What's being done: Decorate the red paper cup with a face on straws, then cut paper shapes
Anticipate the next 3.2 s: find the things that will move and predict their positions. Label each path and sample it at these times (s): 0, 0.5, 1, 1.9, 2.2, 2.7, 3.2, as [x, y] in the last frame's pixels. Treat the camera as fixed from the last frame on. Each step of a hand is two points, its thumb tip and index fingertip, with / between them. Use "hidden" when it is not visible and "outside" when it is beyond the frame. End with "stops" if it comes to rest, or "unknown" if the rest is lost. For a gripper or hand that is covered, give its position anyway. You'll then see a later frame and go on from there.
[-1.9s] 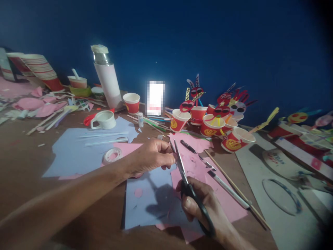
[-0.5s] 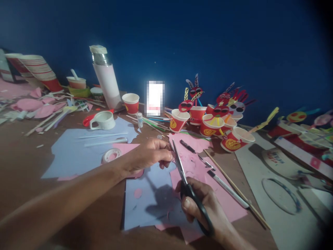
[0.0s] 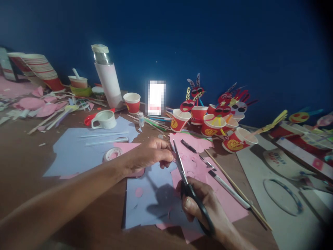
black-handled scissors: [187, 185] [187, 185] [190, 181] [195, 176] [193, 178] [191, 177] [237, 159]
small pink paper cutout: [174, 155] [174, 155] [174, 157] [152, 183] [138, 198] hidden hidden
left hand: [174, 160]/[177, 163] [173, 160]/[177, 162] [174, 158]/[172, 164] [153, 184]/[144, 191] [139, 198]/[133, 204] [138, 191]/[126, 190] [144, 179]/[128, 184]
right hand: [180, 200]/[178, 194] [179, 200]/[177, 195] [183, 193]/[181, 191] [189, 182]/[184, 183] [187, 182]/[184, 187] [186, 185]/[183, 186] [235, 166]/[218, 164]

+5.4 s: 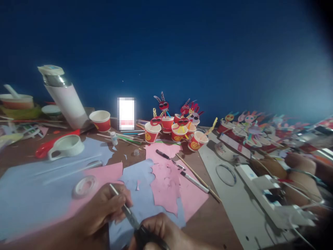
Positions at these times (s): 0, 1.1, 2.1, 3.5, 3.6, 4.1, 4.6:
black-handled scissors: [138, 229] [225, 189] [208, 177] stops
right hand: outside [225, 194]/[221, 185] unknown

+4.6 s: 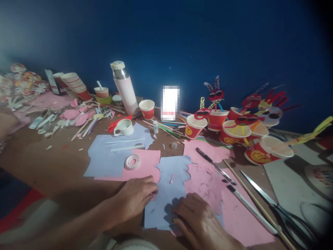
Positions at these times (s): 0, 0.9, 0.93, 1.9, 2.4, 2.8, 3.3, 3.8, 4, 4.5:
small pink paper cutout: hidden hidden hidden [186, 191] [186, 190] [188, 195] [176, 210] hidden hidden hidden
left hand: [153, 195]/[154, 199] [153, 197]/[155, 199] [153, 198]/[154, 200] [184, 194]/[189, 189] [185, 188]/[185, 189] [172, 197]/[170, 202] [160, 211]/[162, 215] [167, 195]/[166, 192] [168, 186]/[173, 186] [161, 169]/[166, 176]
right hand: [178, 218]/[174, 220] [176, 214]/[172, 214] [176, 214]/[172, 214] [187, 198]/[185, 202] [190, 194]/[188, 202] [194, 195]/[192, 204] [181, 206]/[176, 211] [185, 188]/[183, 194] [172, 192]/[172, 198] [178, 157]/[177, 156]

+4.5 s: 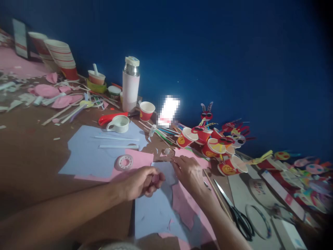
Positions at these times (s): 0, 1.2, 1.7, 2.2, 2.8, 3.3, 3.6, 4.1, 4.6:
pink paper sheet with scalloped cut edges: [183, 202] [183, 202] [183, 202] [183, 202] [183, 202] [221, 191] [199, 188] [172, 185] [173, 178]
blue paper sheet with scalloped edge: [156, 207] [156, 207] [156, 207] [156, 207] [156, 207] [156, 207] [156, 207] [188, 209] [174, 211]
left hand: [159, 173]/[163, 180] [165, 190]/[166, 193] [167, 192]/[167, 195] [168, 193]/[169, 192] [168, 188]/[167, 192] [172, 188]/[167, 193] [171, 192]/[168, 195] [162, 175]/[161, 180] [168, 178]/[167, 183]
right hand: [173, 163]/[171, 162] [174, 222]/[173, 223] unknown

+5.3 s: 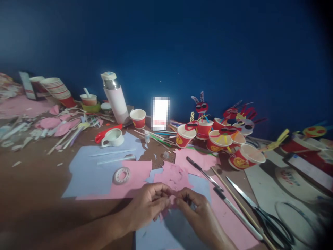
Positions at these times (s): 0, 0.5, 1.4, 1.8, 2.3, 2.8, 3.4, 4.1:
small pink paper cutout: [173, 200] [188, 205] [190, 197] [191, 197] [191, 198] [192, 202] [212, 198] [181, 197]
pink paper sheet with scalloped cut edges: [172, 181] [170, 185] [169, 179] [169, 177] [169, 177] [170, 176] [189, 191] [188, 187]
left hand: [172, 199]/[173, 199] [150, 213]/[152, 218] unknown
right hand: [178, 198]/[178, 207] [193, 204]/[194, 212] [195, 197]/[195, 204] [196, 198]/[197, 206] [196, 198]/[197, 206] [196, 202]/[198, 211] [217, 191]/[215, 197] [185, 198]/[185, 204]

